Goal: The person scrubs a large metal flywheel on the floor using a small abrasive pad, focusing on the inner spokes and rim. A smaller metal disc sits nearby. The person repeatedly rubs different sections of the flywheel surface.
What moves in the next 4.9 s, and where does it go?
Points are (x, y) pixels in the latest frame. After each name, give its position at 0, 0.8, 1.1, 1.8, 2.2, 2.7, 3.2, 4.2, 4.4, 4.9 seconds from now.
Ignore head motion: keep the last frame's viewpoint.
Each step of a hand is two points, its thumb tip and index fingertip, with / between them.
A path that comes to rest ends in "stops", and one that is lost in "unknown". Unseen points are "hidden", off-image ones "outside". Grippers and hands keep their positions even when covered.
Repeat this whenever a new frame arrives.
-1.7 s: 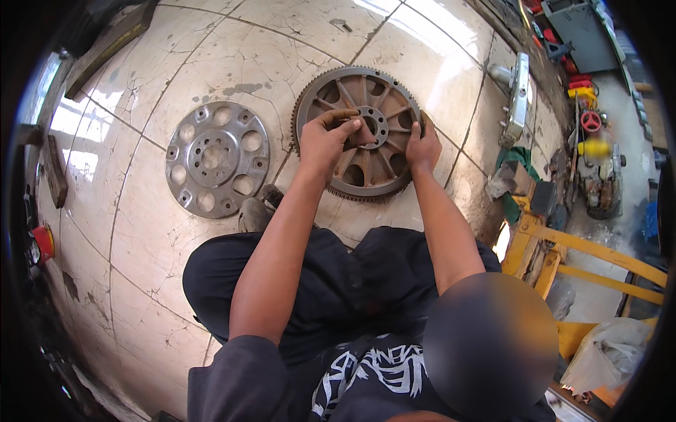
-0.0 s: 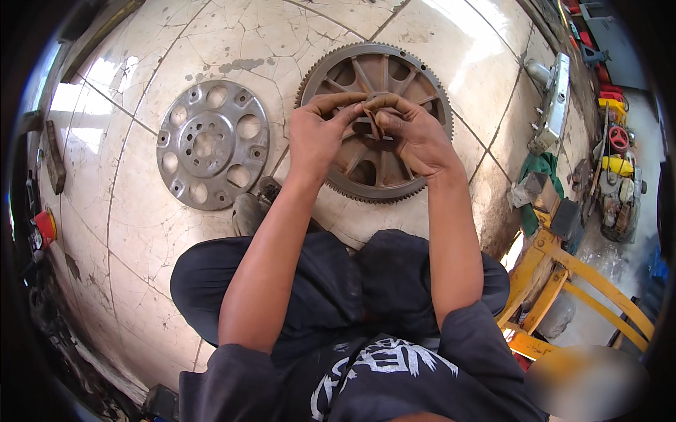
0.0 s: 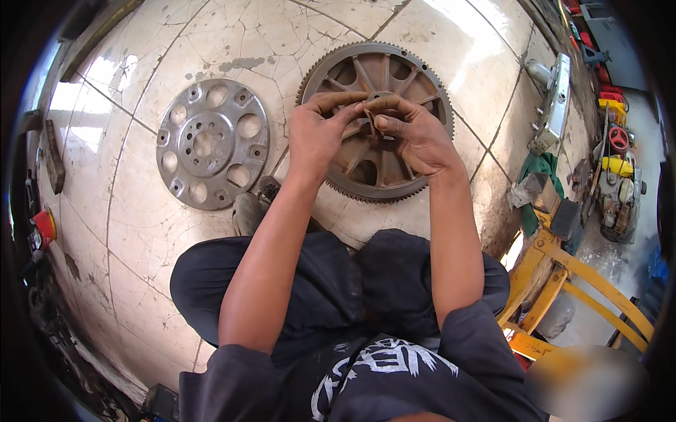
small brown abrasive pad: (373, 122) (360, 139) (356, 148) (359, 150) (358, 142) (365, 159) (352, 141) (380, 138) (358, 145) (359, 143)
left hand: (358, 108)/(360, 98) (324, 97)/(308, 83) (335, 93)/(321, 82) (318, 101)/(305, 91) (320, 103)/(305, 93) (318, 106)/(305, 102) (318, 105)/(302, 89) (360, 151)/(356, 107) (335, 148)/(333, 128) (352, 141)/(351, 125)
right hand: (378, 109)/(369, 108) (360, 142)/(352, 130) (365, 147)/(351, 137) (361, 151)/(350, 137) (353, 147)/(348, 136) (358, 158)/(348, 145) (348, 147)/(344, 136) (381, 153)/(383, 130) (361, 157)/(359, 137) (368, 143)/(355, 136)

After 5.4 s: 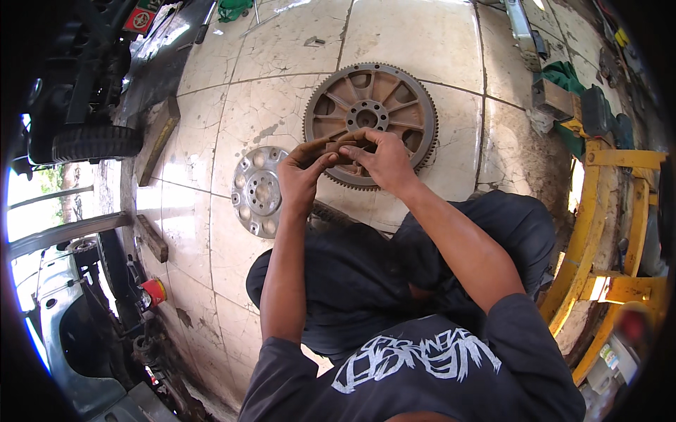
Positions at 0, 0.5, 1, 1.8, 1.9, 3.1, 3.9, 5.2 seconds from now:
small brown abrasive pad: (335, 148) (337, 147) (334, 152) (362, 165) (363, 165) (357, 155) (358, 153) (351, 155)
left hand: (334, 155)/(326, 141) (333, 155)/(325, 140) (331, 155)/(323, 138) (336, 154)/(329, 147) (334, 157)/(320, 146) (343, 167)/(311, 148) (343, 164)/(313, 147) (334, 161)/(315, 145)
right hand: (342, 148)/(342, 142) (342, 155)/(342, 139) (334, 164)/(336, 143) (365, 162)/(361, 154) (365, 163)/(361, 155) (356, 158)/(353, 151) (366, 156)/(350, 154) (363, 153)/(352, 157)

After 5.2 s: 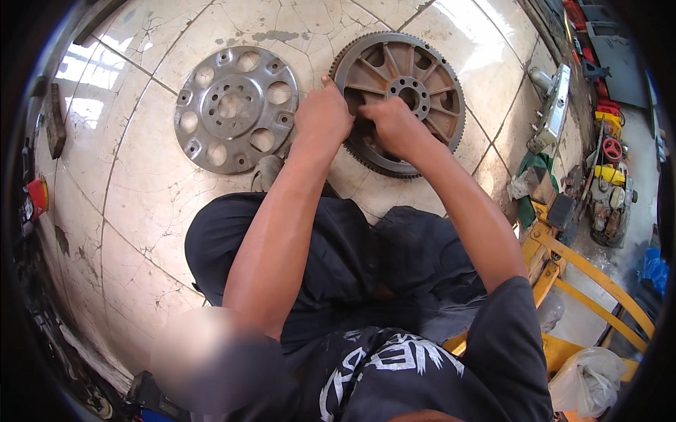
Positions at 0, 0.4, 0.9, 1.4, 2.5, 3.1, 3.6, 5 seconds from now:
small brown abrasive pad: (364, 118) (418, 139) (386, 103) (386, 104) (358, 127) (372, 128) (377, 137) (377, 128)
left hand: (337, 112)/(321, 81) (388, 116)/(372, 108) (388, 101)/(384, 103) (387, 103)/(372, 100) (334, 112)/(310, 79) (347, 115)/(320, 81) (343, 115)/(318, 88) (346, 114)/(321, 92)
right hand: (379, 125)/(363, 121) (416, 133)/(420, 130) (390, 111)/(393, 98) (384, 113)/(386, 99) (363, 134)/(355, 126) (372, 134)/(368, 123) (374, 141)/(368, 129) (369, 133)/(366, 124)

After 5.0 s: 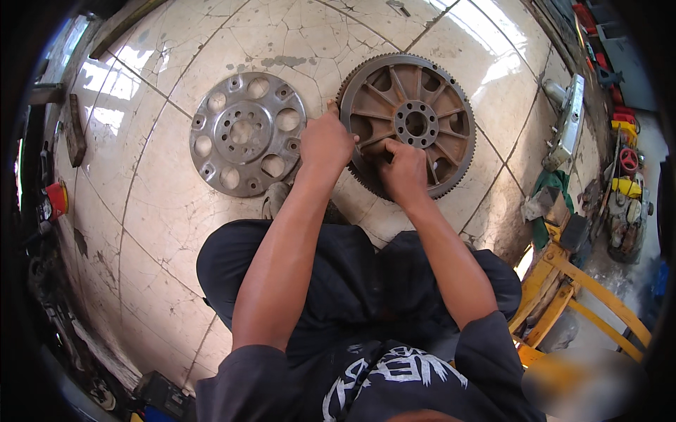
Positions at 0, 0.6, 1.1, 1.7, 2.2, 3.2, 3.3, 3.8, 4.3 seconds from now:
small brown abrasive pad: (383, 154) (386, 166) (384, 158) (382, 158) (375, 159) (386, 168) (373, 157) (388, 168) (376, 160)
left hand: (354, 139)/(329, 117) (352, 139)/(327, 118) (353, 140)/(331, 115) (349, 138)/(328, 113) (347, 138)/(323, 103) (350, 142)/(325, 108) (351, 141)/(326, 109) (351, 141)/(329, 117) (348, 141)/(324, 113)
right hand: (376, 158)/(372, 149) (379, 165)/(376, 157) (376, 159)/(375, 154) (378, 163)/(371, 153) (376, 166)/(372, 154) (378, 169)/(377, 163) (369, 159)/(370, 154) (376, 169)/(376, 162) (366, 161)/(368, 155)

